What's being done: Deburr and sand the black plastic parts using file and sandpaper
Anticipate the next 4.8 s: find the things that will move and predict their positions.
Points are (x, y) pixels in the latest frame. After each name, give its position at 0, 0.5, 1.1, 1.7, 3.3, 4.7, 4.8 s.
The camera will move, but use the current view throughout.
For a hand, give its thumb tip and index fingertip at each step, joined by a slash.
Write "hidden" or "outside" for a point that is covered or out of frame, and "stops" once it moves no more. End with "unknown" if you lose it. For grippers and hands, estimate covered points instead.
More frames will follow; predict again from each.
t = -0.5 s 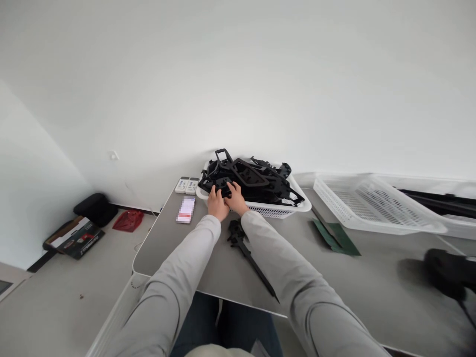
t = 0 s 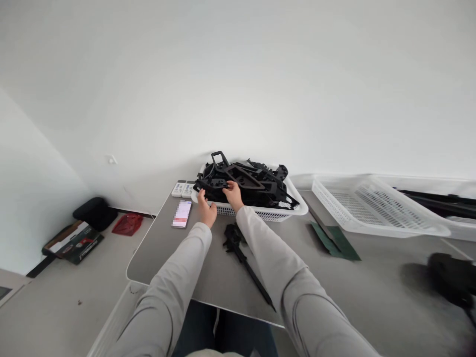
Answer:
black plastic frame part: (213, 186) (214, 204) (229, 243) (220, 276) (219, 250) stops
black caliper: (245, 263) (245, 263) (245, 263) (245, 263) (230, 259) (238, 257) (240, 258)
left hand: (212, 204)/(206, 190) (209, 196)/(223, 202) (217, 234)/(219, 235) (219, 254)/(228, 265) (211, 233)/(225, 239) (210, 232)/(227, 241) (211, 232)/(227, 242)
right hand: (223, 189)/(226, 183) (231, 204)/(227, 199) (232, 243)/(232, 231) (222, 265)/(217, 267) (230, 263)/(227, 255) (243, 260)/(240, 252) (243, 261)/(240, 256)

